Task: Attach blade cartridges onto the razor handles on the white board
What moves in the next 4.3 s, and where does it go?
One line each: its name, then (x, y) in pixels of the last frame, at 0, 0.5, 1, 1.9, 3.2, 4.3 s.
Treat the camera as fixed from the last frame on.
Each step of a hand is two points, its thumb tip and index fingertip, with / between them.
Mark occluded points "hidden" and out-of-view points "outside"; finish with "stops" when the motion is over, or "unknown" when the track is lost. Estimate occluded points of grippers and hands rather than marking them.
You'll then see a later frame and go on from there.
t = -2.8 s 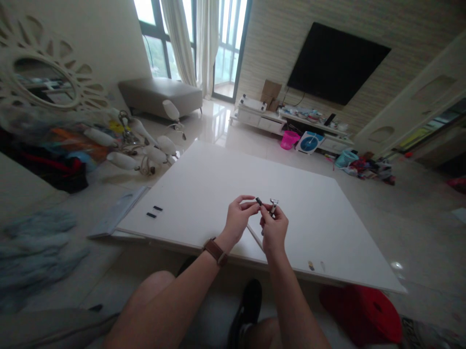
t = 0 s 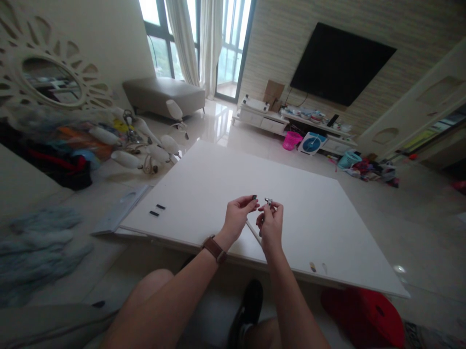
green and black blade cartridge: (254, 198) (254, 202) (256, 202) (250, 208) (252, 205) (256, 201)
right hand: (266, 204)/(268, 205) (267, 206)/(265, 208) (263, 207)/(261, 209) (254, 213)/(251, 212) (258, 212)/(255, 215) (260, 208)/(258, 209)

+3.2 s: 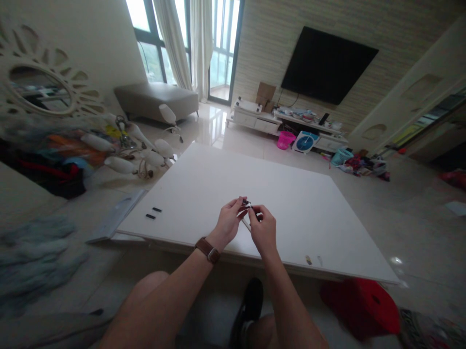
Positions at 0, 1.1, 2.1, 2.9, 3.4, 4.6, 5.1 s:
left hand: (244, 197)/(246, 199) (248, 200)/(247, 198) (248, 201)/(245, 198) (247, 202)/(243, 197) (245, 205)/(243, 204) (248, 206)/(245, 201) (248, 199)/(254, 203)

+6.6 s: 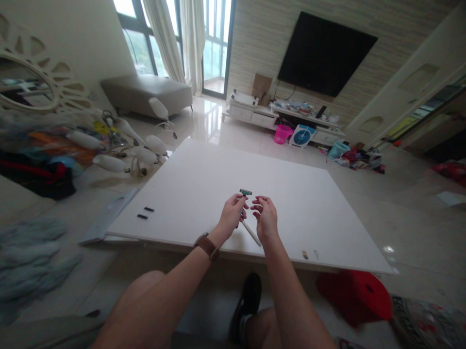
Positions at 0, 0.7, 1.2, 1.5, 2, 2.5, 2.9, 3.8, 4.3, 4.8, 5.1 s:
razor handle: (242, 208) (251, 208) (254, 210) (237, 221) (228, 211) (233, 212) (230, 219) (228, 234) stops
green and black blade cartridge: (246, 192) (245, 196) (244, 198) (232, 202) (220, 200) hidden hidden (223, 206) (232, 201) (248, 201) (247, 198)
white toothbrush: (250, 232) (250, 232) (250, 232) (250, 232) hidden hidden hidden (244, 228) (255, 207) (264, 209) (261, 204)
left hand: (247, 198)/(248, 199) (249, 210)/(252, 207) (245, 203)/(246, 203) (238, 205)/(243, 210) (228, 200)/(233, 202) (234, 206)/(233, 200) (228, 206)/(222, 194) (228, 205)/(226, 192) (224, 187)/(236, 183) (244, 202)/(247, 202) (247, 199)/(246, 201)
right hand: (260, 200)/(258, 199) (267, 206)/(258, 202) (267, 205)/(261, 202) (265, 199)/(257, 199) (233, 208)/(235, 207) (233, 216)/(232, 213) (235, 226)/(231, 226) (248, 224)/(246, 224) (246, 203)/(246, 208) (247, 205)/(248, 208) (248, 201)/(247, 204)

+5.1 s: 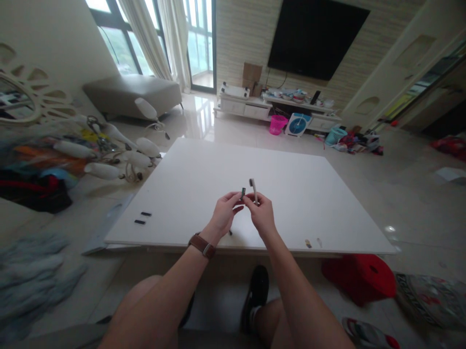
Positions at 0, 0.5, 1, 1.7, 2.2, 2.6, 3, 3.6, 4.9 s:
white toothbrush: (256, 198) (257, 204) (262, 204) (259, 202) (267, 199) (259, 204) (257, 205) (258, 208) (269, 204)
right hand: (244, 196)/(244, 199) (250, 198)/(247, 203) (253, 196)/(251, 201) (252, 197)/(250, 200) (257, 194)/(254, 199) (252, 195)/(250, 200) (254, 193)/(255, 204) (252, 194)/(264, 212) (253, 193)/(265, 212)

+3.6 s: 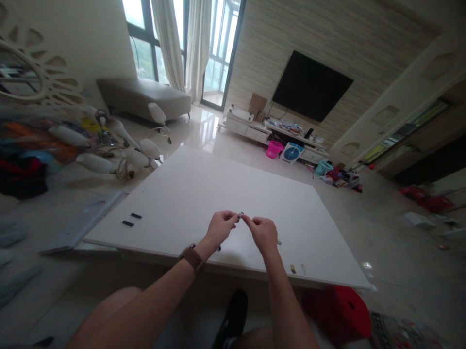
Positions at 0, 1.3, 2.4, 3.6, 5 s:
white toothbrush: (256, 227) (267, 224) (257, 229) (254, 231) (265, 227)
right hand: (250, 212)/(259, 231) (252, 212)/(259, 231) (249, 212)/(255, 232) (242, 218)/(252, 237) (250, 214)/(257, 233)

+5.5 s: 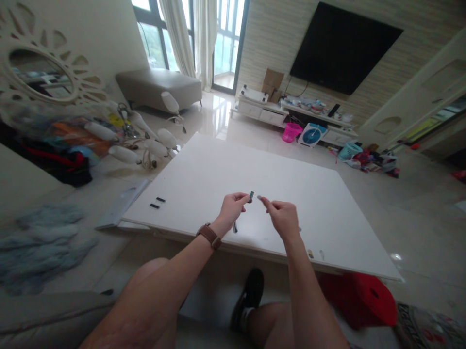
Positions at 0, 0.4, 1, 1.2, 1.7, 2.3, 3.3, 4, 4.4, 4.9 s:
green and black blade cartridge: (251, 196) (253, 197) (255, 201) (254, 200) (253, 194) (254, 199) (250, 199) (252, 197) (254, 201) (242, 191)
white toothbrush: (277, 211) (277, 210) (277, 210) (283, 210) (273, 205) (272, 208) (266, 209) (264, 208) (264, 208) (262, 212)
left hand: (252, 196)/(253, 200) (252, 197)/(254, 201) (254, 201)/(255, 205) (253, 201)/(255, 205) (254, 198)/(251, 197) (252, 200)/(250, 196) (252, 199)/(247, 192) (253, 198)/(252, 192) (255, 202)/(254, 196) (244, 193)/(241, 187)
right hand: (263, 198)/(266, 215) (260, 198)/(263, 214) (264, 197)/(266, 213) (269, 195)/(270, 209) (268, 197)/(266, 201) (265, 200)/(266, 208) (259, 201)/(258, 209) (260, 201)/(258, 210) (260, 201)/(257, 212) (256, 204)/(255, 212)

